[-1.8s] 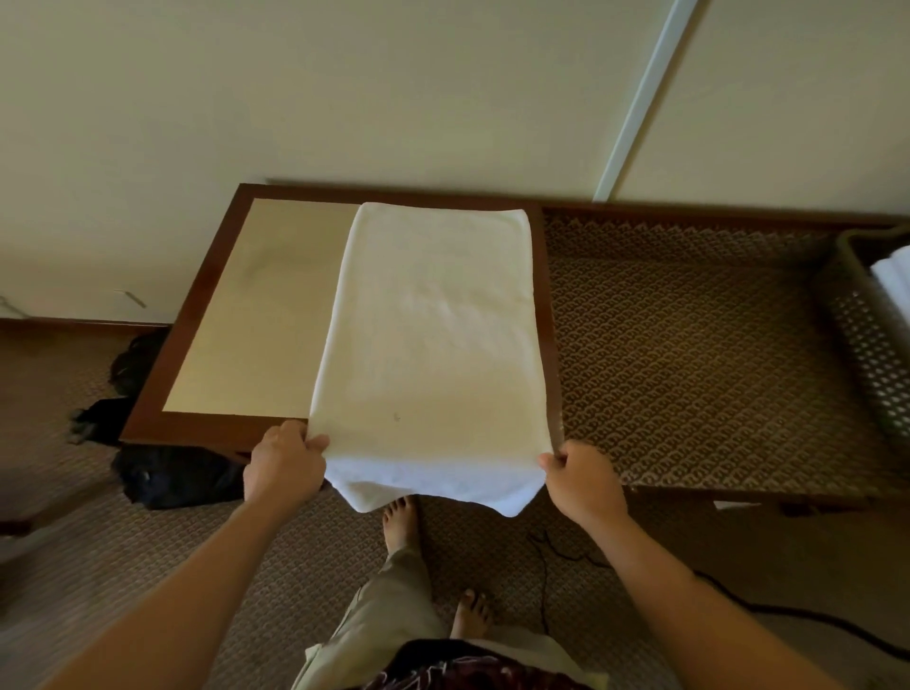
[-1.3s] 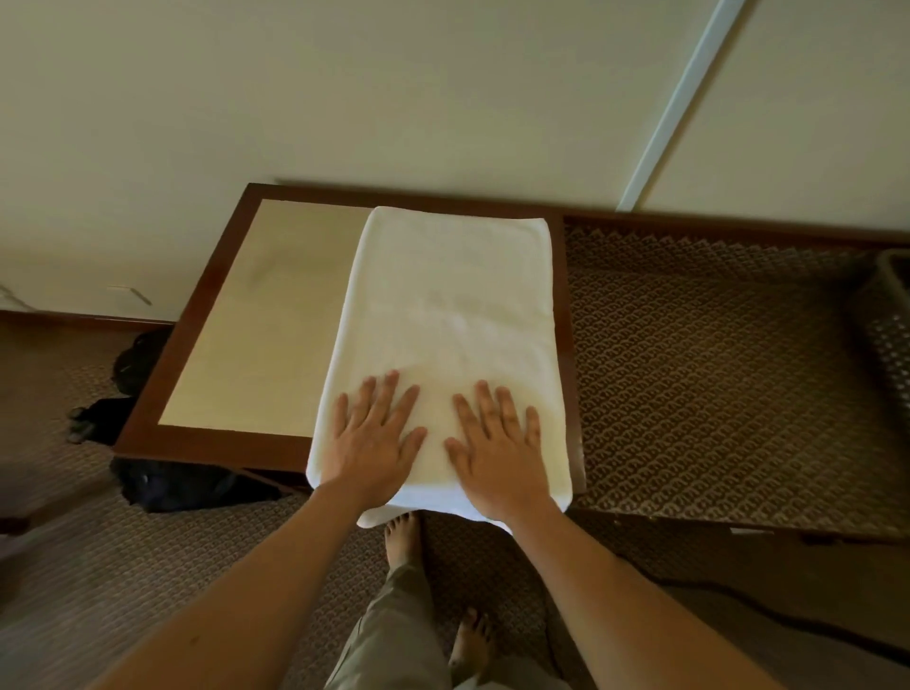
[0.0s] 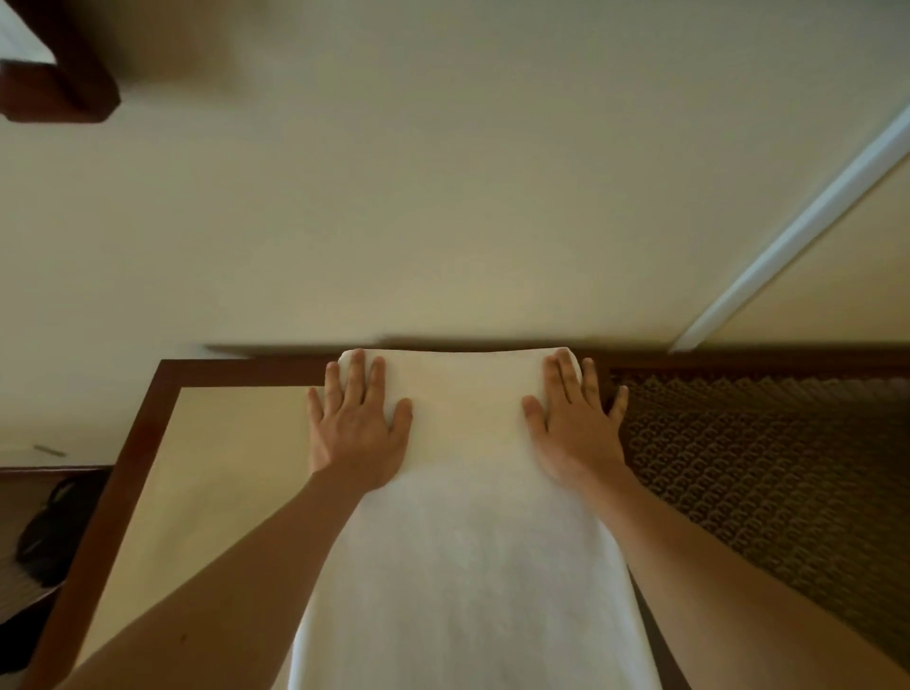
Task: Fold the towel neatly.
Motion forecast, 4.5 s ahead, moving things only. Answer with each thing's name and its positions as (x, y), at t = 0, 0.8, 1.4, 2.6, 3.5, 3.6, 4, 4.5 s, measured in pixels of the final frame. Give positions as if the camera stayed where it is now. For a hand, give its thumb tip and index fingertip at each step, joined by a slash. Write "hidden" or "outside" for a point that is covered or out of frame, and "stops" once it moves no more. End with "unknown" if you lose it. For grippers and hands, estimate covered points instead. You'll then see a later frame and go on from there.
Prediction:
white towel with gold hotel lettering: (466, 548) (450, 530) (453, 623) outside outside outside outside outside
left hand: (403, 399)/(376, 357) (383, 336)/(367, 355) (389, 656)/(369, 578) outside outside outside outside outside
right hand: (532, 397)/(551, 359) (549, 334)/(555, 340) (549, 586)/(566, 517) outside outside outside outside outside

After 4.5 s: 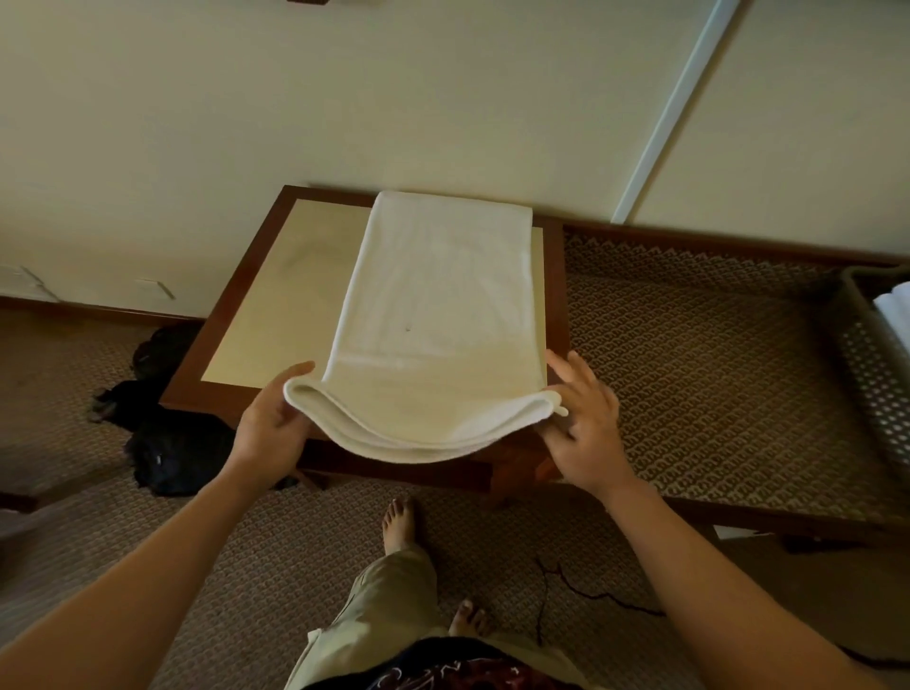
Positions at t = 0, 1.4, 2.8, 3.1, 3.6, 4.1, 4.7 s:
white towel with gold hotel lettering: (438, 330) (442, 286) (447, 334) (451, 338) (454, 367) (448, 351) (448, 283)
left hand: (314, 400)/(318, 374) (367, 257)/(354, 245) (342, 443)/(375, 384) (345, 411)/(348, 385) (333, 297)/(325, 334) (359, 269)/(354, 299) (395, 213)/(387, 203)
right hand: (530, 411)/(527, 391) (521, 287)/(541, 280) (523, 458)/(512, 390) (538, 430)/(529, 409) (563, 341)/(556, 341) (540, 295)/(541, 298) (549, 273)/(557, 286)

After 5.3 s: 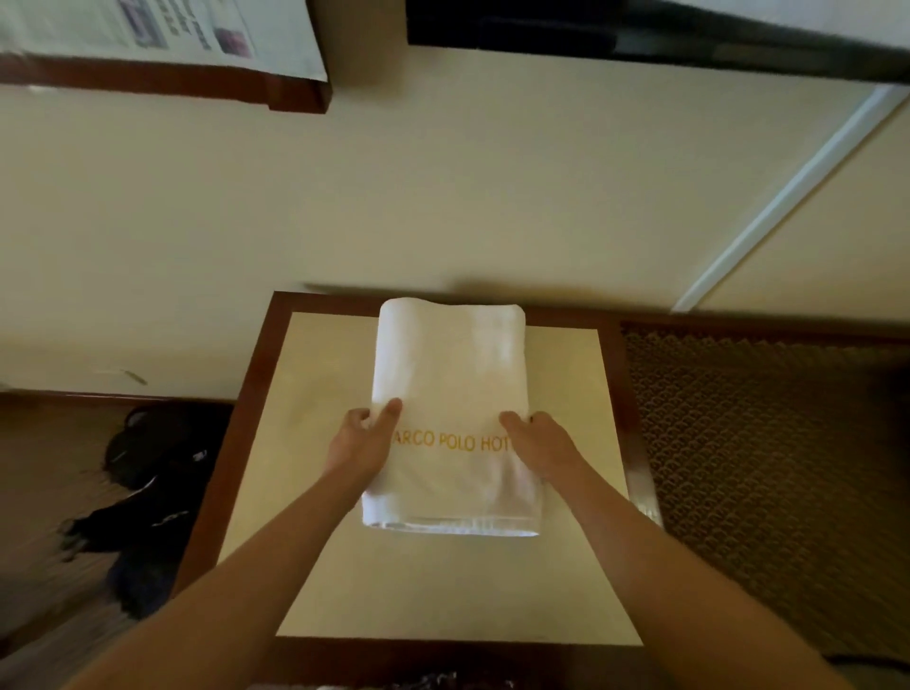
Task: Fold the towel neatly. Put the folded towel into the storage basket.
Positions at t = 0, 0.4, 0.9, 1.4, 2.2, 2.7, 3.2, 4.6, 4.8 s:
white towel with gold hotel lettering: (451, 415) (450, 417) (447, 413) (446, 414) (448, 395) (444, 446) (445, 484) outside outside
left hand: (394, 398)/(373, 412) (408, 408)/(365, 391) (440, 450)/(426, 398) (448, 405)/(430, 369) (443, 331)/(424, 294) (403, 430)/(359, 393) (410, 461)/(380, 449) outside outside
right hand: (506, 413)/(519, 434) (495, 414)/(526, 427) (464, 435)/(483, 388) (458, 407)/(486, 366) (477, 328)/(504, 302) (472, 413)/(512, 421) (478, 450)/(490, 461) outside outside

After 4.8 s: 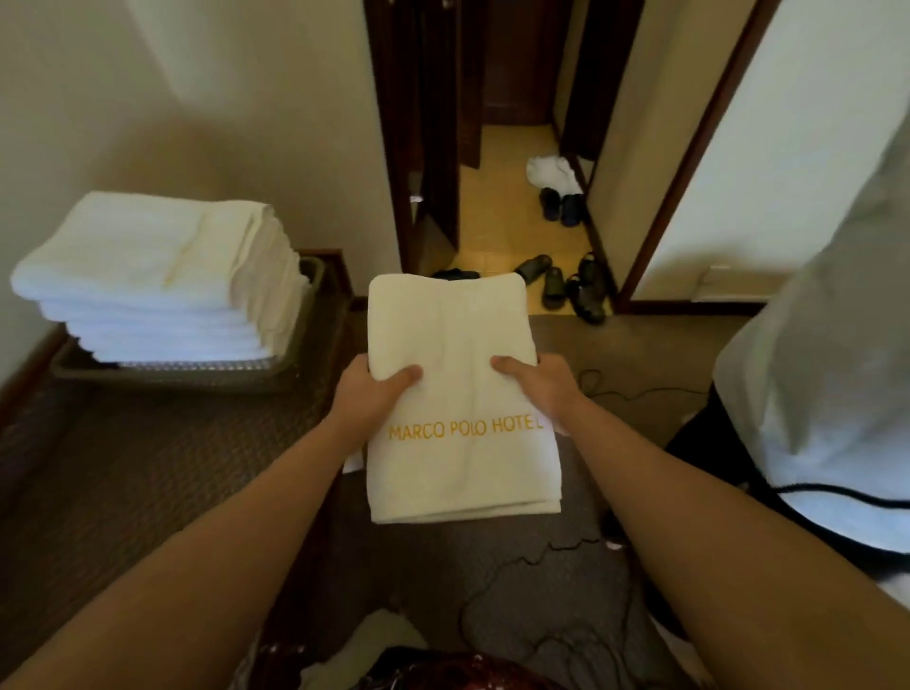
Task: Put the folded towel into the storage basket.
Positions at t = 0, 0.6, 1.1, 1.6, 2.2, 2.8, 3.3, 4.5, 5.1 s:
white towel with gold hotel lettering: (458, 396) (482, 269) (404, 184) (233, 185) (122, 218) (149, 229) (159, 239) stops
left hand: (418, 366)/(395, 360) (454, 233)/(439, 238) (371, 154)/(356, 166) (181, 158)/(171, 176) (61, 193)/(62, 224) (138, 239)/(145, 261) (137, 255)/(148, 291) (96, 224)/(45, 233) (100, 237)/(51, 248)
right hand: (495, 364)/(501, 372) (510, 236)/(515, 249) (422, 144)/(431, 156) (234, 129)/(250, 143) (101, 146)/(126, 165) (179, 181)/(184, 205) (208, 202)/(220, 217) (108, 210)/(81, 190) (111, 222)/(86, 206)

